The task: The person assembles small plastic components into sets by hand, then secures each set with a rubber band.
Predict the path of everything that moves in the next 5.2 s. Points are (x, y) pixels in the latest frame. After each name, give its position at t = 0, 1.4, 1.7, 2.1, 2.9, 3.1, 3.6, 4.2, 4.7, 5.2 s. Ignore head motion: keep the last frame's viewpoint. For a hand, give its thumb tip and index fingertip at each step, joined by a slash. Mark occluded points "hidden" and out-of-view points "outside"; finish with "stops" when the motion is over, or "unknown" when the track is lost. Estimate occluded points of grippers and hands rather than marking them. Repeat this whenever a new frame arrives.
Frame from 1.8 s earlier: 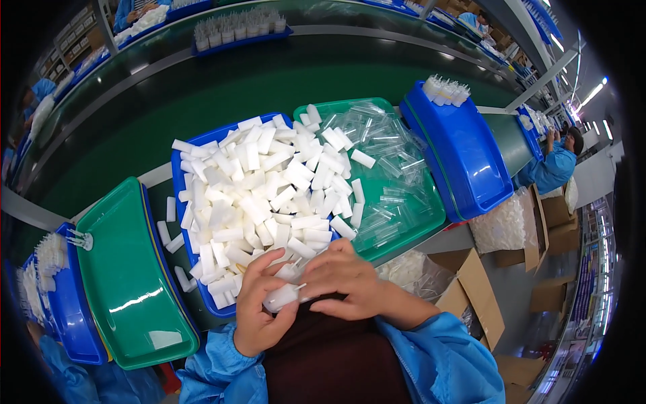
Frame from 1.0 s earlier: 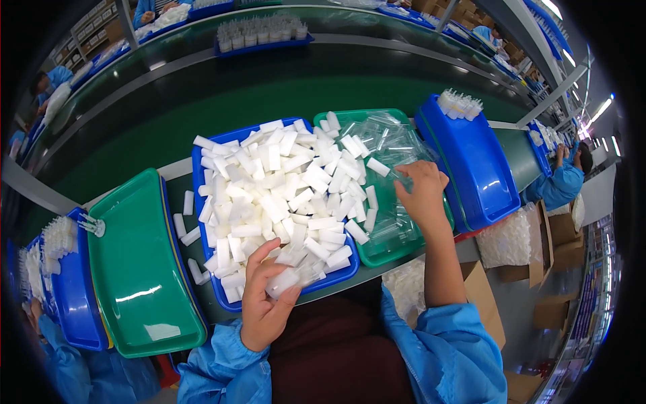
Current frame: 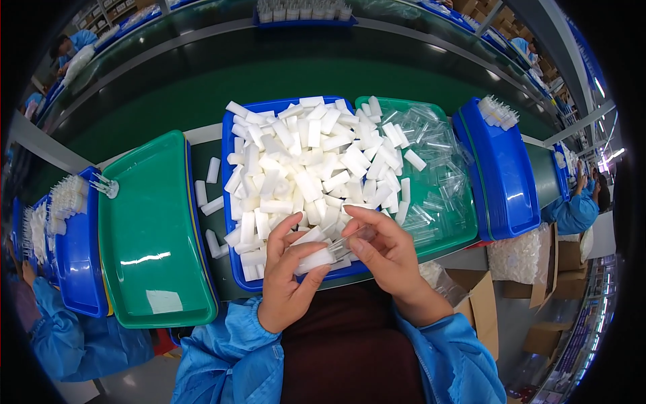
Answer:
bunch of white plastic components: (315, 254) (313, 252) (315, 254) (319, 257) (329, 264) (329, 272) (324, 270) (315, 261) (313, 256) (309, 252)
clear plastic tube: hidden hidden hidden hidden hidden hidden hidden (424, 197) (361, 235) (346, 244)
left hand: (327, 268)/(325, 246) (326, 263)/(323, 251) (327, 265)/(323, 253) (339, 285)/(319, 246) (330, 283)/(331, 257) (332, 284)/(334, 264) (328, 287)/(329, 265) (321, 274)/(326, 251) (321, 270)/(322, 249) (322, 265)/(319, 248)
right hand: (351, 248)/(346, 211) (354, 254)/(356, 235) (352, 255)/(354, 238) (348, 265)/(350, 245) (339, 290)/(342, 279) (347, 292)/(348, 281) (441, 172)/(440, 158) (417, 201)/(422, 193) (358, 247)/(356, 213) (346, 251)/(344, 226)

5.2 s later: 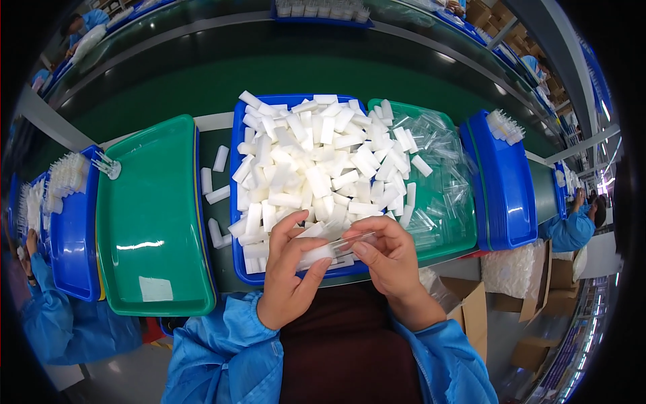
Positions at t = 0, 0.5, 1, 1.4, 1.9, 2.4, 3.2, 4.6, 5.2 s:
bunch of white plastic components: (315, 247) (316, 246) (322, 248) (323, 252) (324, 263) (328, 263) (327, 263) (322, 250) (321, 250)
clear plastic tube: hidden hidden hidden hidden hidden hidden hidden (376, 233) (357, 240)
left hand: (327, 262)/(325, 244) (328, 259)/(327, 247) (331, 263)/(329, 246) (335, 272)/(327, 245) (333, 327)/(302, 251) (331, 278)/(332, 251) (329, 277)/(329, 258) (327, 266)/(331, 244) (329, 265)/(329, 244)
right hand: (353, 249)/(352, 225) (355, 254)/(359, 233) (361, 250)/(358, 235) (353, 257)/(352, 241) (336, 284)/(337, 269) (339, 291)/(342, 284) (448, 206)/(460, 197) (377, 234)/(377, 208) (357, 245)/(354, 219)

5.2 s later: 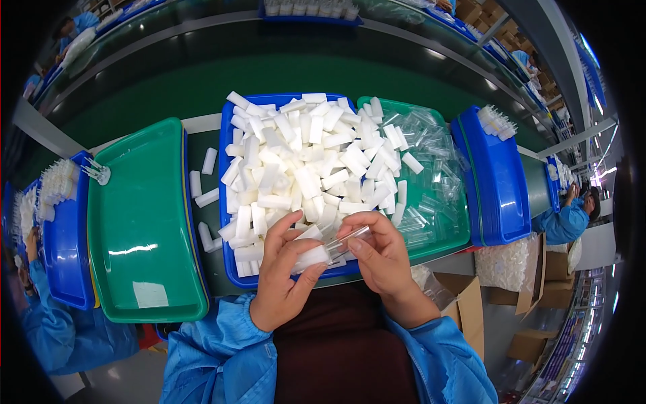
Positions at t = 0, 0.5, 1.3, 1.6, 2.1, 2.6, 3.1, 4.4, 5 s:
bunch of white plastic components: (312, 251) (312, 253) (311, 254) (315, 253) (315, 253) (314, 260) (320, 263) (316, 262) (316, 257)
left hand: (321, 266)/(320, 245) (323, 267)/(319, 248) (323, 267)/(319, 252) (325, 269)/(322, 249) (326, 269)/(320, 247) (343, 304)/(306, 246) (323, 281)/(325, 254) (321, 276)/(320, 256) (326, 272)/(328, 253)
right hand: (349, 246)/(345, 220) (349, 250)/(348, 227) (349, 258)/(348, 240) (349, 253)/(349, 229) (350, 255)/(346, 241) (326, 280)/(323, 264) (333, 289)/(334, 281) (436, 195)/(435, 182) (385, 243)/(392, 214)

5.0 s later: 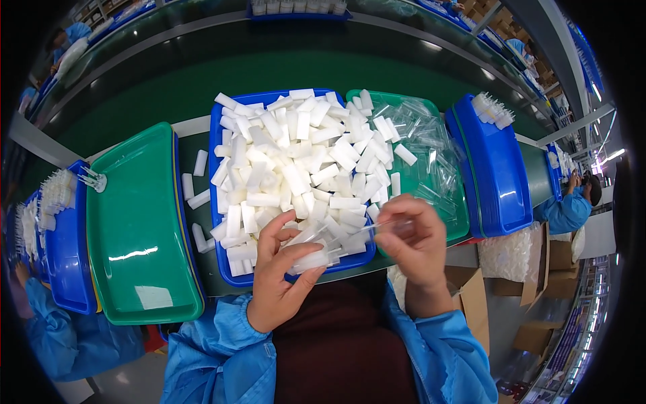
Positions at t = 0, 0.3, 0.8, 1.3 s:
clear plastic tube: (384, 226) (344, 238) (339, 240) (338, 241)
right hand: (378, 238)/(384, 208) (339, 247)/(336, 209) (339, 249)/(338, 227) (335, 251)/(337, 229)

